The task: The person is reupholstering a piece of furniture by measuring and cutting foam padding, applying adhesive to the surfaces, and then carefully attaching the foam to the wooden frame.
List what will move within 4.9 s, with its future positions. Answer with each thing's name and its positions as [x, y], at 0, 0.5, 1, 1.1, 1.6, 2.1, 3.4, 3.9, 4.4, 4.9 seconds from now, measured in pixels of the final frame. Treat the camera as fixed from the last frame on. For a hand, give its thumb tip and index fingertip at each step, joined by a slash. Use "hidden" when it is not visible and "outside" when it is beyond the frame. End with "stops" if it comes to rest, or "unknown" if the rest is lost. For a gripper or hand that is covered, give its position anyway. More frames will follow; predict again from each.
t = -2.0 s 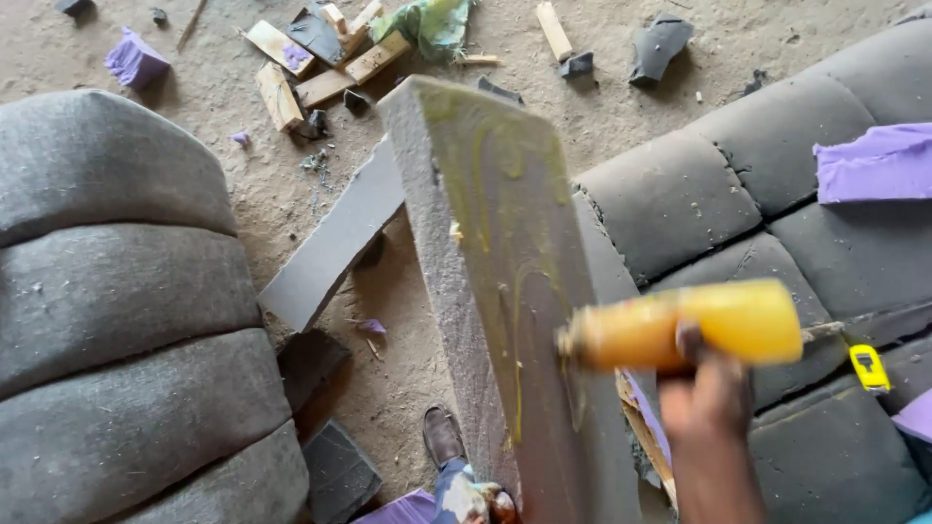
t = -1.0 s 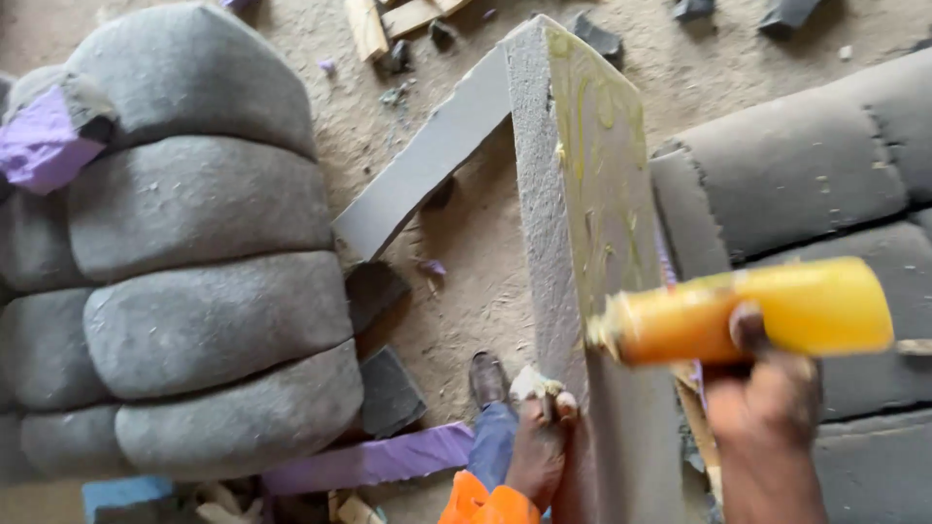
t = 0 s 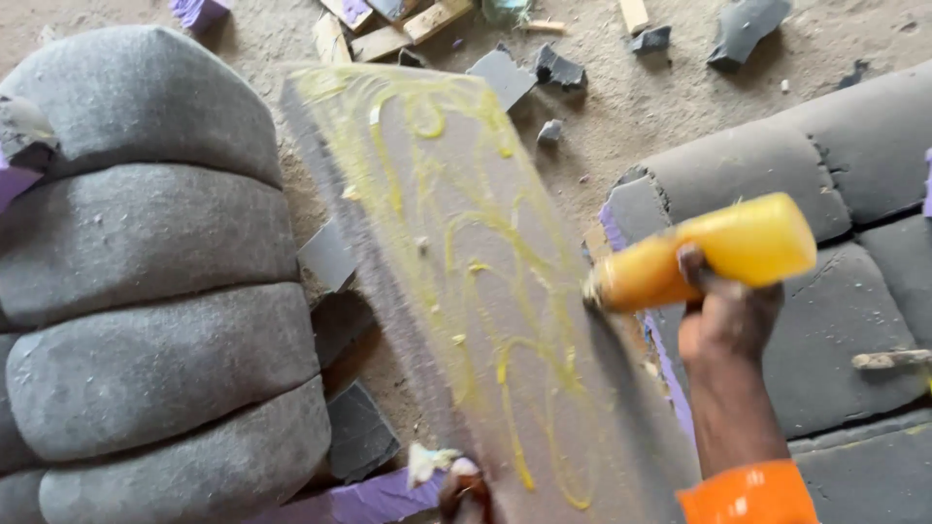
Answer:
large grey foam slab: hidden hidden [434, 288] [441, 282] [392, 290] [393, 264] hidden [429, 303] [414, 296] [395, 316]
yellow glue bottle: [702, 255] [688, 262] [672, 360] [663, 398] [700, 389] [709, 434] [784, 487] [774, 474] [659, 360] [752, 421]
right hand: [679, 264]/[736, 234] [670, 251]/[727, 228] [661, 358]/[694, 313] [659, 394]/[688, 337] [684, 395]/[720, 364] [724, 437]/[752, 387] [782, 473]/[814, 424] [766, 487]/[804, 440] [643, 375]/[670, 338] [671, 439]/[690, 399]

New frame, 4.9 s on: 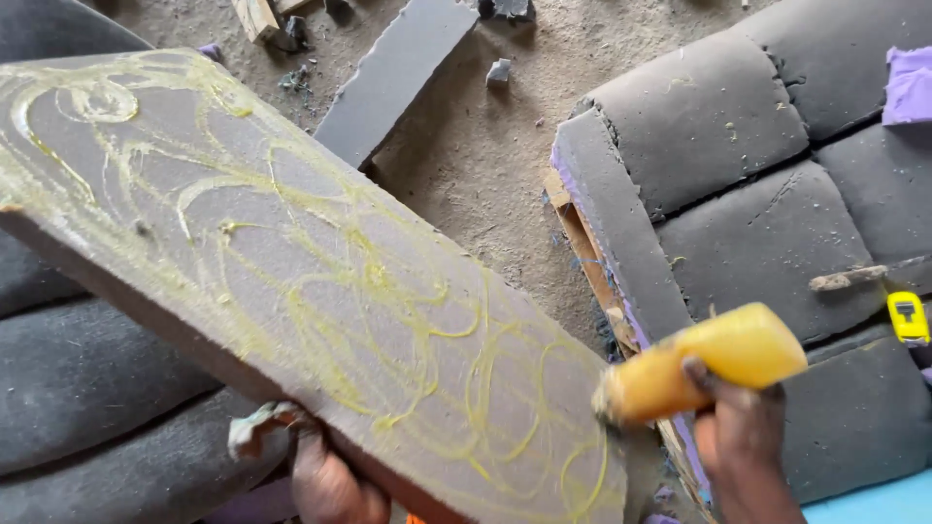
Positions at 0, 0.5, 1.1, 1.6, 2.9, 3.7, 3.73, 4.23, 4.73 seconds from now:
large grey foam slab: [306, 291] [282, 292] [339, 315] [478, 309] [597, 343] [620, 318] [620, 317] [626, 354] [599, 394]
yellow glue bottle: [699, 365] [637, 392] [781, 395] [820, 316] [777, 324] [789, 320] [787, 318] [787, 319] [804, 325]
left hand: [299, 393]/[300, 384] [280, 389]/[272, 377] [344, 371]/[345, 373] [483, 323]/[490, 329] [617, 439]/[623, 426] [642, 409]/[616, 376] [641, 407]/[617, 376] [659, 413]/[622, 380] [643, 365]/[591, 345]
right hand: [616, 393]/[637, 347] [651, 374]/[649, 351] [833, 383]/[780, 393] [875, 320]/[821, 308] [803, 342]/[782, 308] [815, 321]/[803, 304] [814, 319]/[803, 302] [811, 315]/[806, 300] [842, 320]/[826, 309]

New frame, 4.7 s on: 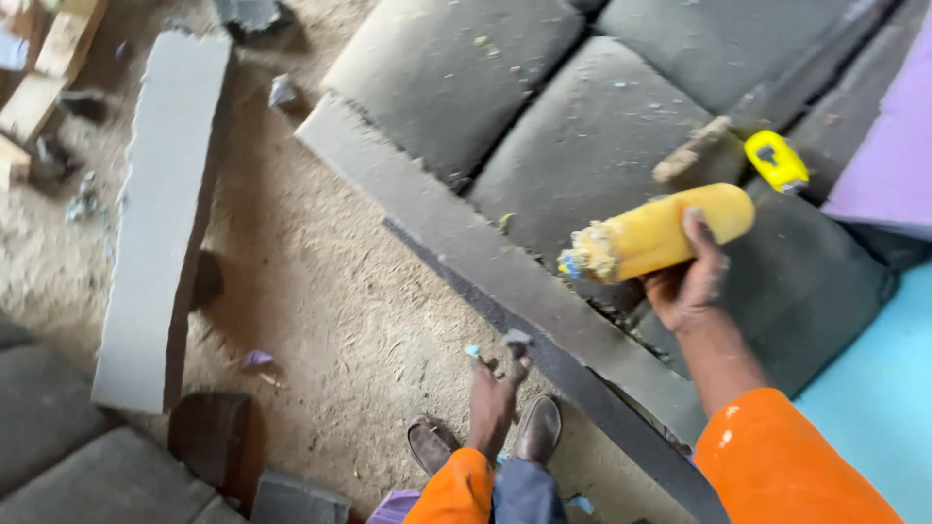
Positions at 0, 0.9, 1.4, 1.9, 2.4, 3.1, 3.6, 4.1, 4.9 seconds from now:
large grey foam slab: [553, 371] [448, 356] [420, 303] [484, 341] [568, 391] stops
yellow glue bottle: [658, 234] outside outside outside outside [668, 494] [646, 503] outside [605, 427]
left hand: [526, 357]/[479, 353] [429, 329]/[433, 354] [378, 295]/[388, 283] unknown
right hand: [686, 214]/[676, 203] outside outside outside outside [662, 504]/[673, 494] outside/[651, 496] outside [605, 434]/[627, 421]

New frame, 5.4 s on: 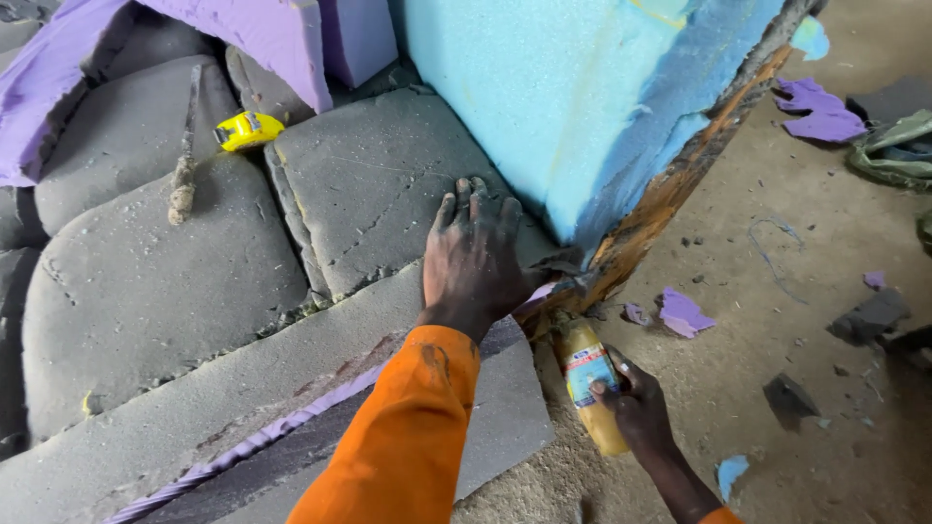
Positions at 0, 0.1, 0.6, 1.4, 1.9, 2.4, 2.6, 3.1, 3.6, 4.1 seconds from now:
large grey foam slab: [481, 415] [481, 415] [481, 415] [481, 415] [481, 415] [481, 415] [481, 415] [414, 487] outside outside
yellow glue bottle: [591, 386] [589, 386] [581, 402] [565, 375] [570, 387] [576, 424] [567, 416] [591, 452] [521, 392] [517, 397]
left hand: [579, 276]/[507, 198] [580, 273]/[511, 197] [568, 276]/[508, 203] [555, 254]/[513, 203] [547, 254]/[511, 199] [553, 266]/[520, 178] [509, 391]/[556, 349] [367, 505]/[397, 469] outside outside
right hand: [592, 386]/[595, 351] [590, 387]/[590, 357] [581, 401]/[584, 362] [574, 383]/[581, 344] [575, 396]/[584, 360] [573, 425]/[577, 402] [566, 411]/[573, 396] [595, 446]/[589, 421] [524, 394]/[524, 362] [522, 403]/[511, 379]

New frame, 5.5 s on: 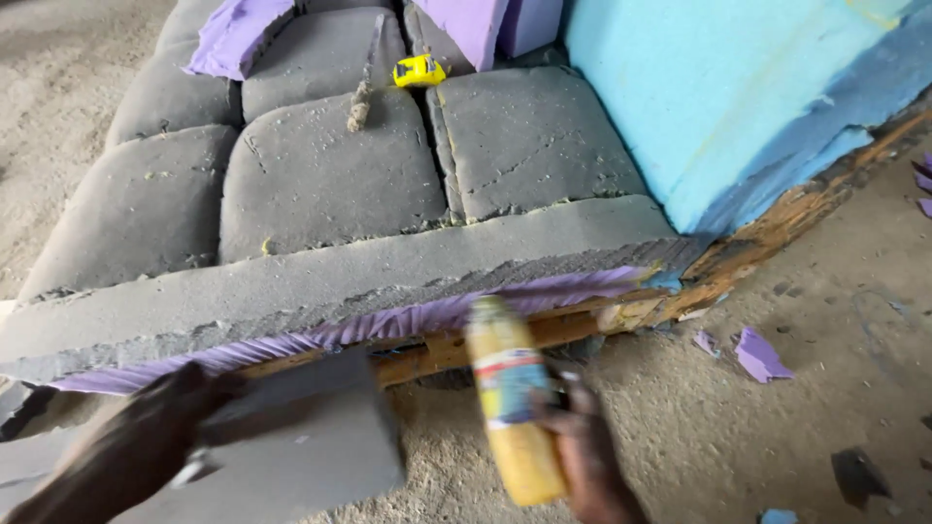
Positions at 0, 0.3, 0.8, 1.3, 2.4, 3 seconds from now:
large grey foam slab: [240, 451] [155, 451] outside stops
yellow glue bottle: [513, 402] [558, 385] [509, 403] [577, 373] [538, 382] [332, 402]
left hand: [204, 447]/[238, 388] [101, 483]/[137, 405] [423, 298]/[453, 254] [388, 294]/[421, 280] [363, 385]/[360, 372] [317, 371]/[337, 373]
right hand: [540, 402]/[543, 371] [580, 378]/[586, 359] [531, 402]/[536, 369] [598, 357]/[606, 342] [556, 361]/[560, 344] [350, 380]/[385, 372]

